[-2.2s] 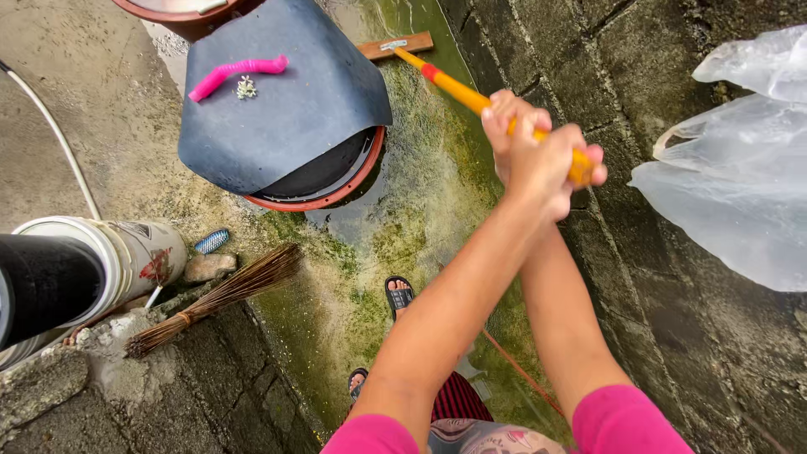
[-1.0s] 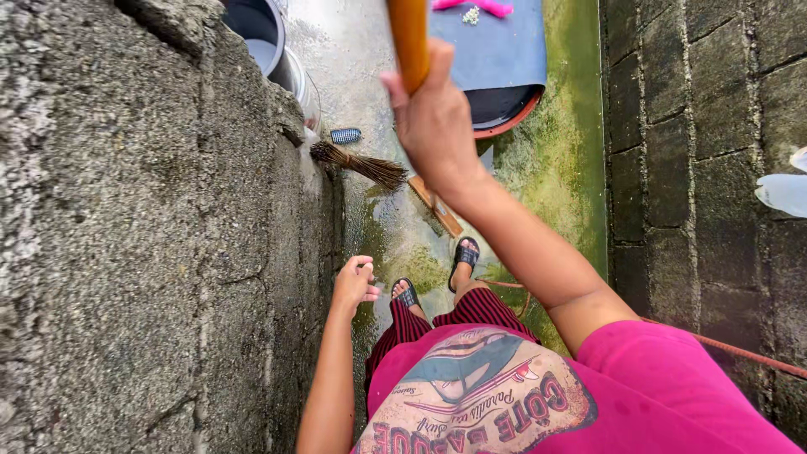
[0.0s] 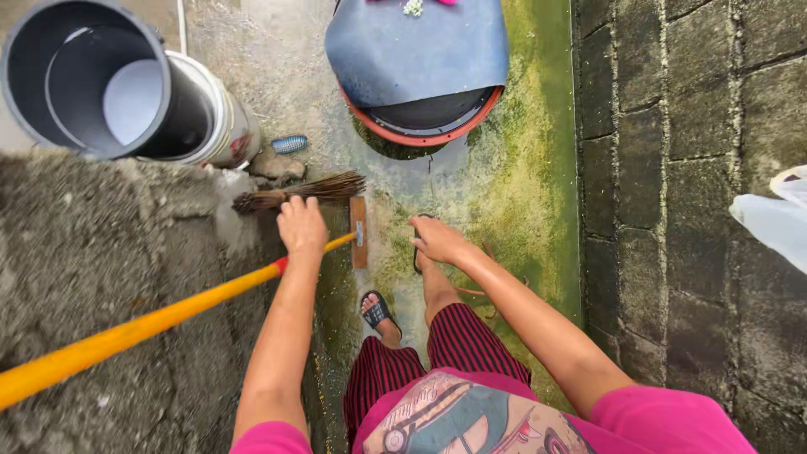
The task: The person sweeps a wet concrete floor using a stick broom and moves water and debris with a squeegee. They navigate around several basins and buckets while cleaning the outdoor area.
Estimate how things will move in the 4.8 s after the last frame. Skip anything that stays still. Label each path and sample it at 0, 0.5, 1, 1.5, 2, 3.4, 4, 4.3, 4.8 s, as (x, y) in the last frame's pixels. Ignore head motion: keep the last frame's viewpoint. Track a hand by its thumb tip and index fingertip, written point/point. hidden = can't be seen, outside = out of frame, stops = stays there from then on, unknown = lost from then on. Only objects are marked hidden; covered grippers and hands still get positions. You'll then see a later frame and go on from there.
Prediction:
brown stick broom: (300, 192) (299, 194) (398, 186) (450, 245) (496, 245) (563, 271) (523, 222) (542, 126) (428, 187)
left hand: (315, 213)/(310, 206) (269, 196)/(263, 186) (426, 209)/(418, 203) (470, 227)/(463, 228) (493, 256)/(482, 256) (562, 279)/(559, 267) (515, 225)/(512, 212) (536, 166)/(538, 143) (457, 199)/(445, 193)
right hand: (412, 241)/(409, 218) (525, 210)/(524, 203) (520, 237)/(519, 231) (543, 302)/(548, 295) (534, 334)/(535, 329) (534, 327)/(536, 324) (532, 329)/(533, 325) (537, 331)/(535, 329) (535, 337)/(534, 335)

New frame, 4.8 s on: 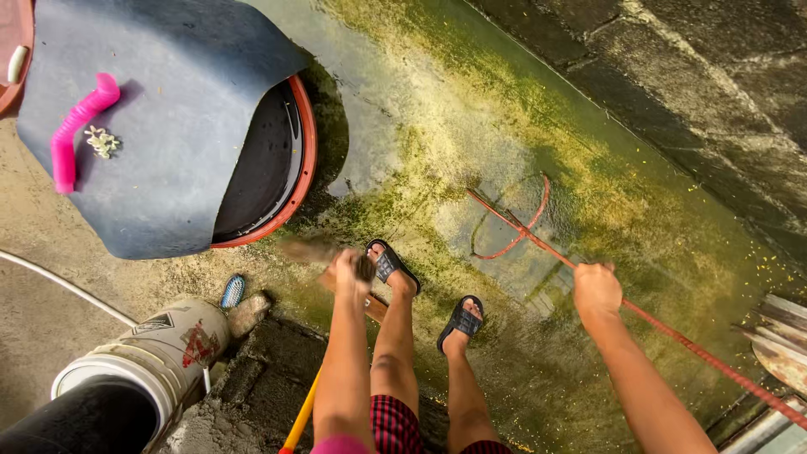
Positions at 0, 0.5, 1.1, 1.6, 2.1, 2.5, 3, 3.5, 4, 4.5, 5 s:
brown stick broom: (328, 256) (362, 245) (377, 181) (458, 155) outside outside outside outside outside outside outside
left hand: (358, 248)/(346, 248) (395, 241)/(393, 240) (371, 195)/(370, 194) (448, 187)/(445, 190) (399, 46)/(382, 60) outside outside outside outside outside outside
right hand: (588, 284)/(586, 279) (588, 285)/(588, 277) (584, 288)/(584, 281) (581, 210)/(578, 208) outside outside outside outside outside outside outside

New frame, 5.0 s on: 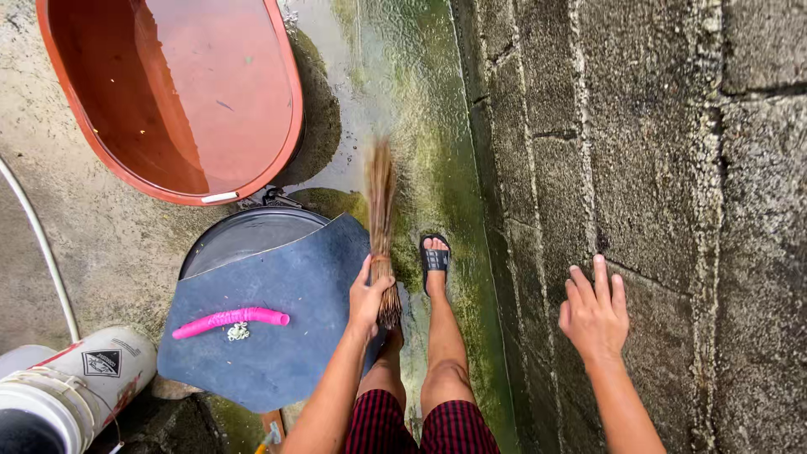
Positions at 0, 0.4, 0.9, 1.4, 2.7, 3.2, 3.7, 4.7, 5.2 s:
brown stick broom: (381, 227) (399, 121) (376, 90) (467, 210) (420, 32) (393, 5) outside outside outside
left hand: (389, 276)/(372, 254) (422, 151)/(403, 144) (398, 124)/(375, 117) (473, 217)/(474, 224) (404, 25)/(410, 30) (374, 8)/(378, 35) outside (346, 28)/(322, 22) outside
right hand: (567, 298)/(569, 280) (494, 205)/(487, 192) (534, 138)/(527, 122) outside outside outside outside outside outside

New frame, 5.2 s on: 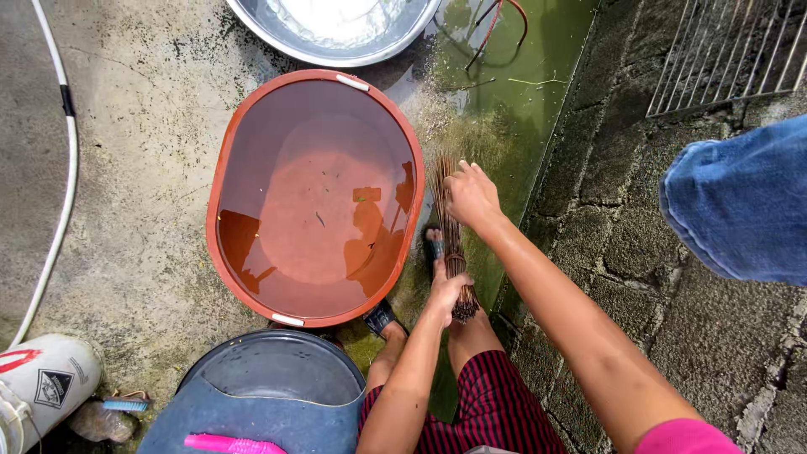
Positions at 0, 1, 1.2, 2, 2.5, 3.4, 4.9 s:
brown stick broom: (451, 242) (505, 72) (466, 62) (399, 50) outside outside outside
left hand: (469, 280)/(447, 252) (504, 128)/(477, 129) (496, 128)/(461, 121) (404, 190)/(373, 138) (184, 451)/(150, 446) outside outside
right hand: (454, 194)/(450, 188) (563, 88)/(553, 84) (568, 93)/(557, 88) (517, 103)/(508, 92) (395, 139)/(379, 131) (325, 421)/(316, 423) outside

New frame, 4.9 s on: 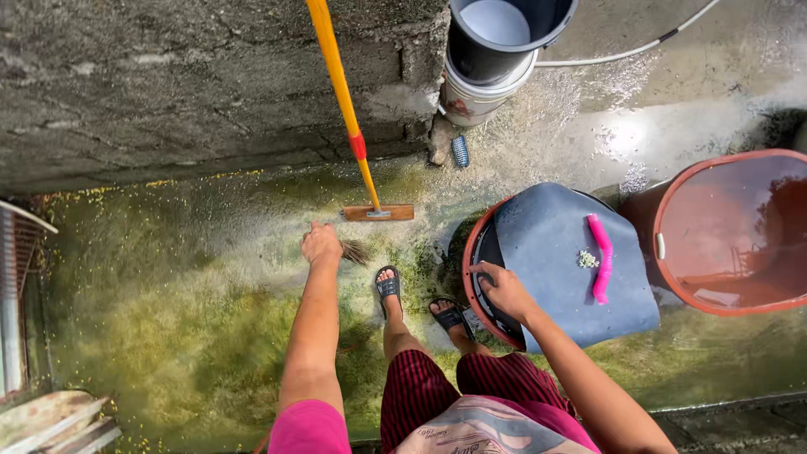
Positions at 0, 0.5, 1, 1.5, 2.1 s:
brown stick broom: (348, 250) (334, 149) (331, 131) hidden hidden
left hand: (337, 247)/(329, 232) (344, 191)/(350, 175) (458, 153)/(469, 147) outside outside
right hand: (485, 280)/(474, 268) (475, 260)/(473, 246) (535, 227)/(533, 215) (644, 74)/(641, 63) outside

